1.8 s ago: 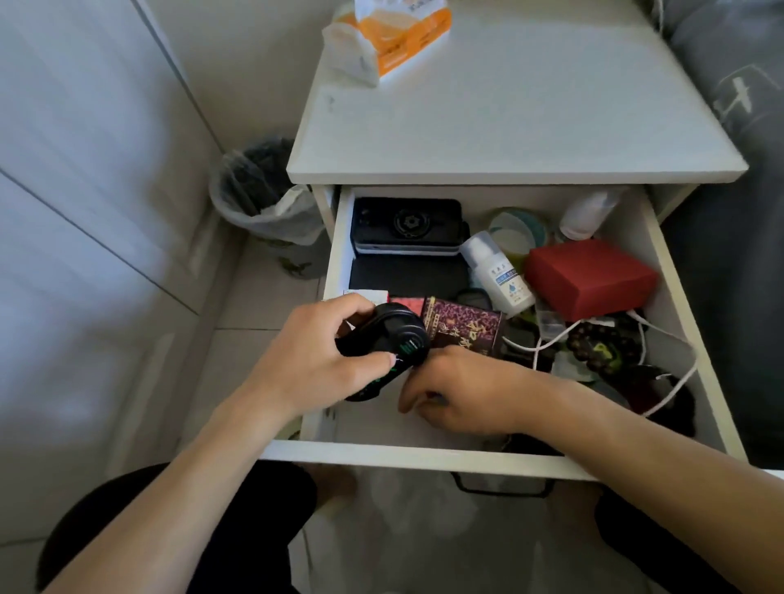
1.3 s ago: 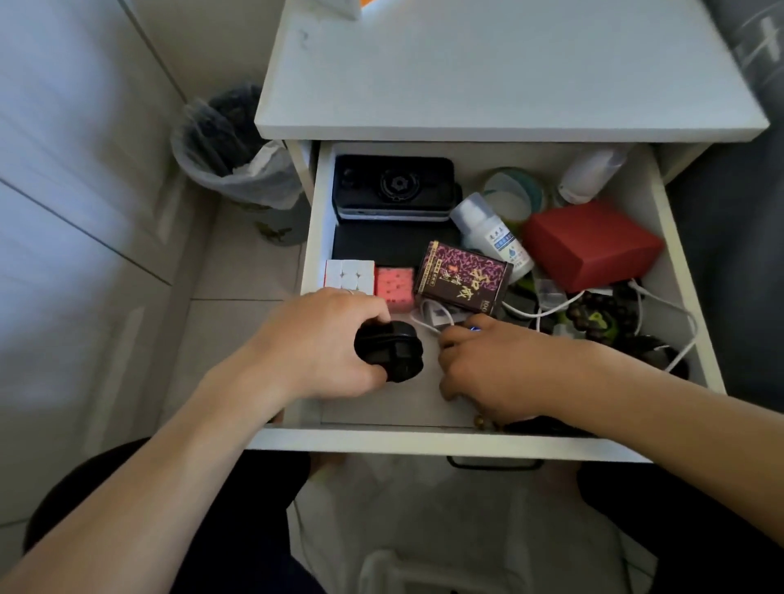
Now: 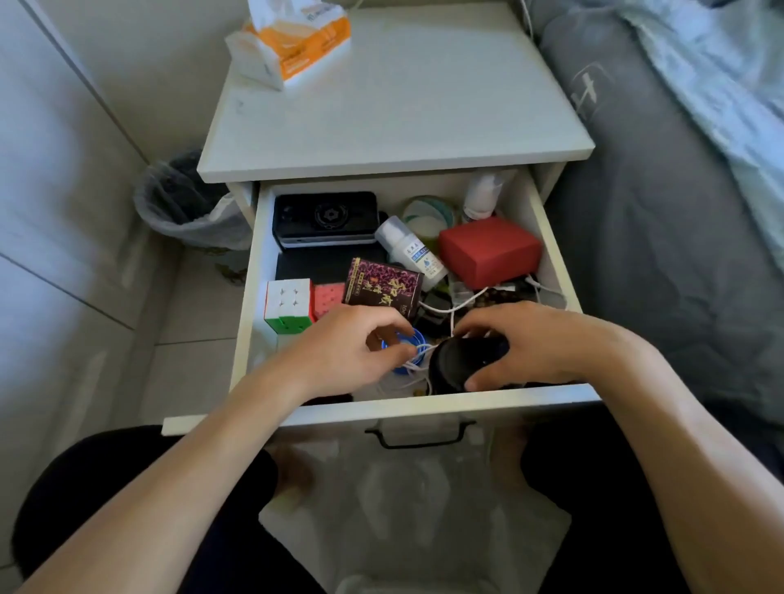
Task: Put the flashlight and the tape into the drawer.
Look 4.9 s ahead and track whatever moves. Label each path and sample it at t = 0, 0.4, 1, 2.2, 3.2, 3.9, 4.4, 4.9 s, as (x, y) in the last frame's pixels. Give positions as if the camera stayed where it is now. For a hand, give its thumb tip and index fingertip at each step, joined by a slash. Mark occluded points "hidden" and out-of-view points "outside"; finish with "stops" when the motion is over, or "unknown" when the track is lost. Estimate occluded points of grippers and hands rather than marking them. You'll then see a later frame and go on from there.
black ribbed round case: (467, 363) (442, 325) (308, 364) stops
dark box with pink and gold pattern: (382, 289) (382, 289) (382, 289) (329, 286) (332, 332) (329, 334) (326, 335) (316, 336)
left hand: (414, 346)/(415, 335) (433, 339)/(433, 294) (314, 346)/(316, 323) (324, 286)/(325, 274) (346, 321)/(329, 327) (341, 317)/(330, 325) (322, 324)/(328, 319) (379, 317)/(392, 307)
right hand: (463, 381)/(447, 331) (438, 339)/(429, 296) (339, 363)/(331, 341) (335, 303)/(333, 265) (397, 304)/(390, 304) (374, 332)/(367, 287) (394, 302)/(395, 300) (493, 312)/(477, 303)

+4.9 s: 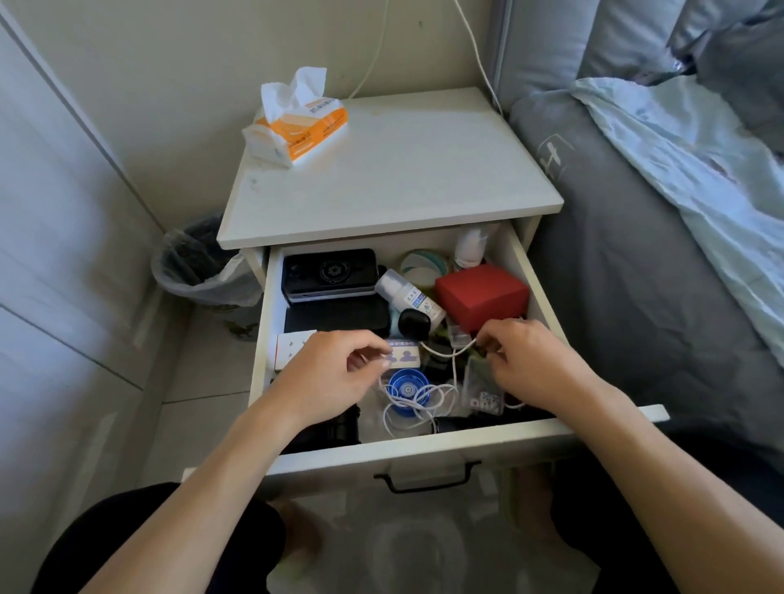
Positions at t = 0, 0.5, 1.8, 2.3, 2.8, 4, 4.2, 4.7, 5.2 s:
white cable: (451, 353) (467, 349) (467, 349) (467, 349) (467, 349) (435, 395) (438, 395) (439, 391) (415, 388)
left hand: (386, 361)/(397, 351) (471, 334)/(452, 339) (285, 361)/(302, 352) (317, 374)/(343, 357) (337, 376)/(340, 373) (373, 359)/(362, 359) (362, 342)/(366, 338) (371, 342)/(375, 330) (403, 325)/(416, 325)
right hand: (491, 352)/(476, 344) (520, 346)/(500, 329) (360, 367)/(352, 363) (358, 364)/(355, 358) (380, 369)/(366, 348) (397, 365)/(382, 322) (401, 360)/(394, 322) (414, 346)/(414, 329) (488, 327)/(479, 281)

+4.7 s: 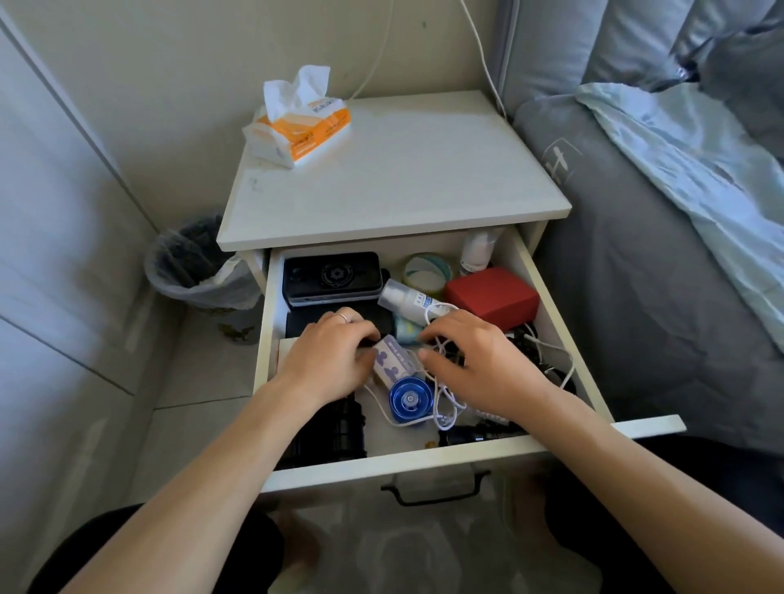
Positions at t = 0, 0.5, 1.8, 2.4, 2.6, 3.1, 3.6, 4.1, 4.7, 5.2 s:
red box: (491, 298) (478, 297) (363, 274) (388, 275) (404, 286) (415, 290) (371, 278) (349, 311) (381, 272) (364, 270)
clear spray bottle with blue label: (415, 304) (415, 304) (413, 300) (456, 373) (496, 409) stops
yellowish tape roll: (426, 273) (426, 273) (430, 266) (480, 326) (481, 344) (496, 344) stops
white bottle with translucent cap: (478, 250) (478, 250) (478, 250) (478, 250) (478, 250) (479, 252) (458, 267) (391, 423) stops
white cable: (443, 398) (425, 394) stops
left hand: (375, 347)/(378, 334) (409, 330)/(422, 330) (346, 272)/(343, 271) (372, 270)/(365, 269) (390, 278)/(375, 270) (401, 283)/(387, 270) (350, 275)/(346, 268) (322, 307)/(325, 300) (364, 261)/(359, 253) (346, 258)/(339, 250)
right hand: (421, 352)/(420, 334) (494, 332)/(484, 285) (415, 317)/(423, 292) (455, 402)/(464, 365) (464, 373)/(480, 362) (459, 260)/(482, 254) (433, 287)/(444, 257) (395, 357)/(405, 338) (443, 279)/(441, 266) (427, 328)/(420, 330)

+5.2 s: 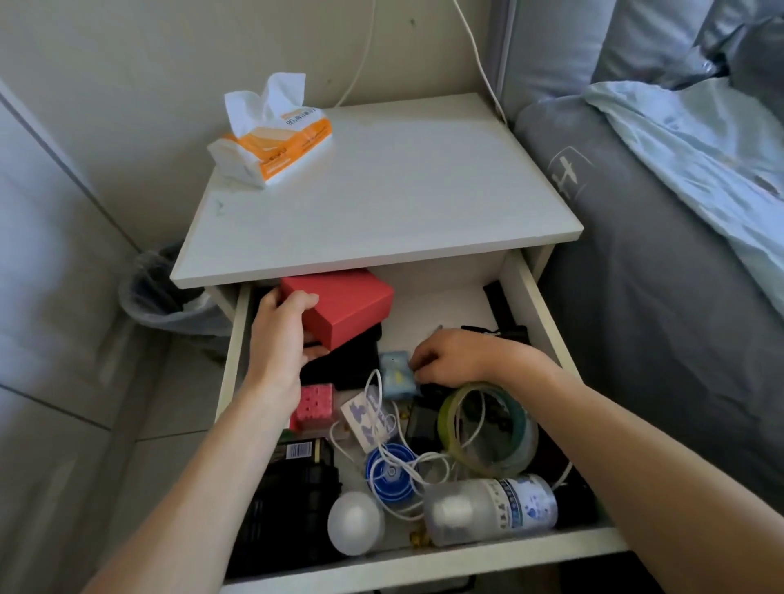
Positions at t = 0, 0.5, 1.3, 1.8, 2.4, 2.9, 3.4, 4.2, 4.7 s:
red box: (339, 305) (368, 314) (454, 308) (447, 307) (424, 304) (413, 304) (411, 304) (428, 308) (445, 309)
left hand: (314, 296)/(309, 285) (344, 306)/(344, 288) (417, 335)/(403, 325) (417, 354)/(409, 352) (403, 309)/(401, 299) (400, 340)/(406, 315) (392, 330)/(419, 301) (397, 339)/(412, 310) (407, 335)/(409, 314)
right hand: (414, 370)/(407, 369) (420, 374)/(440, 367) (449, 336)/(470, 337) (431, 345)/(485, 298) (445, 295)/(422, 316) (424, 312)/(432, 320) (442, 324)/(443, 322) (445, 335)/(447, 286) (434, 328)/(476, 297)

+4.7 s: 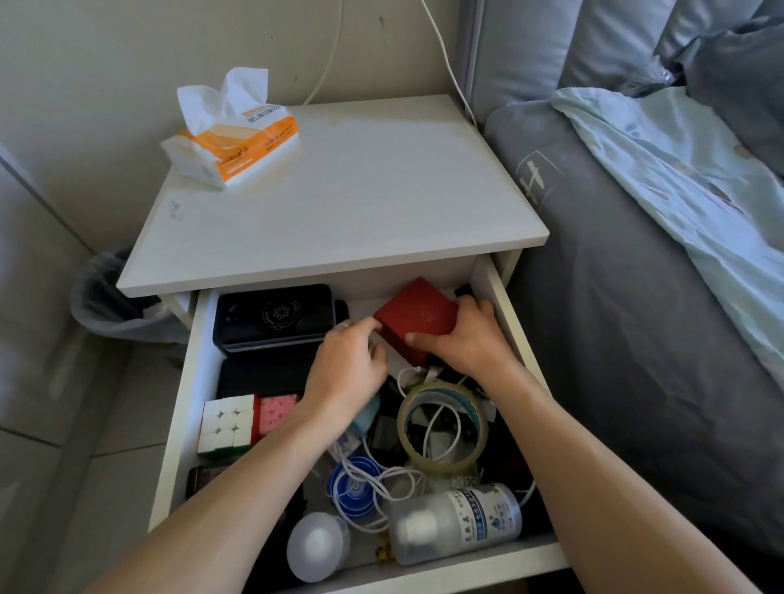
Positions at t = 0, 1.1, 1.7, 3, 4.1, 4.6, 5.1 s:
red box: (416, 317) (389, 308) stops
yellowish tape roll: (442, 426) (442, 426) (438, 415) (445, 297) stops
black and white card: hidden hidden hidden (459, 415) (479, 403) stops
left hand: (379, 343)/(381, 322) (413, 350)/(422, 347) (437, 401)/(445, 398) (429, 319)/(438, 322) (423, 320)/(440, 312) (423, 308)/(439, 306) (424, 312)/(437, 307)
right hand: (406, 336)/(450, 303) (451, 370)/(450, 356) (497, 370)/(478, 350) (444, 399)/(445, 386) (468, 367)/(469, 337) (471, 364)/(469, 359) (511, 366)/(502, 351)

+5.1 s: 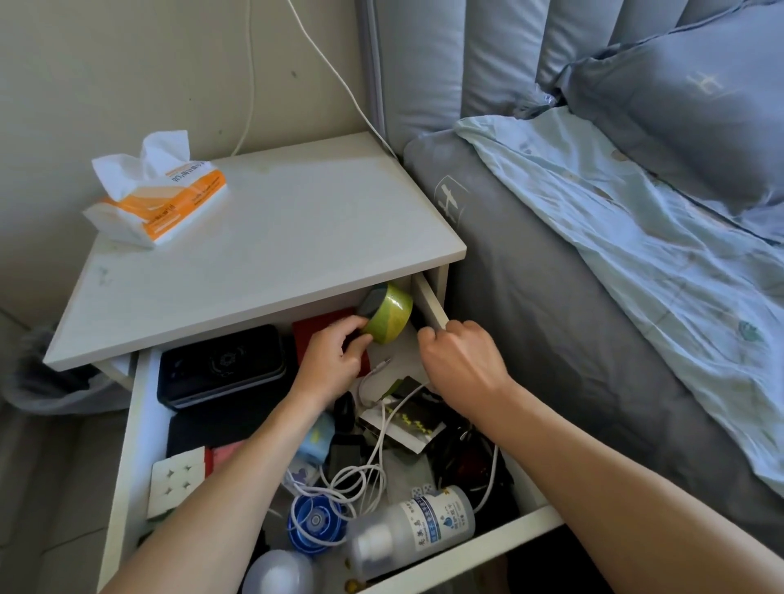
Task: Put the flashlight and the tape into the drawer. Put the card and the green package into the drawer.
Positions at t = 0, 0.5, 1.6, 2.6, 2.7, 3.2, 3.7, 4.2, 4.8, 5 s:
yellowish tape roll: (385, 312) (392, 327) stops
black wristwatch: hidden hidden hidden hidden hidden hidden (439, 407) (397, 371) (392, 316) (391, 319)
left hand: (368, 336)/(380, 329) (380, 351)/(390, 330) (371, 344)/(385, 338) (383, 342)/(395, 324) (385, 344)/(396, 334) (387, 413)/(395, 397) (387, 428)/(399, 409) (380, 366)/(392, 372) (381, 311)/(382, 321) (381, 319)/(377, 323)
right hand: (454, 373)/(443, 361) (437, 370)/(430, 325) (441, 365)/(432, 311) (429, 349)/(447, 325) (429, 342)/(446, 329) (459, 410)/(431, 391) (445, 406)/(431, 396) (411, 360)/(416, 363) (428, 339)/(435, 341) (425, 340)/(433, 343)

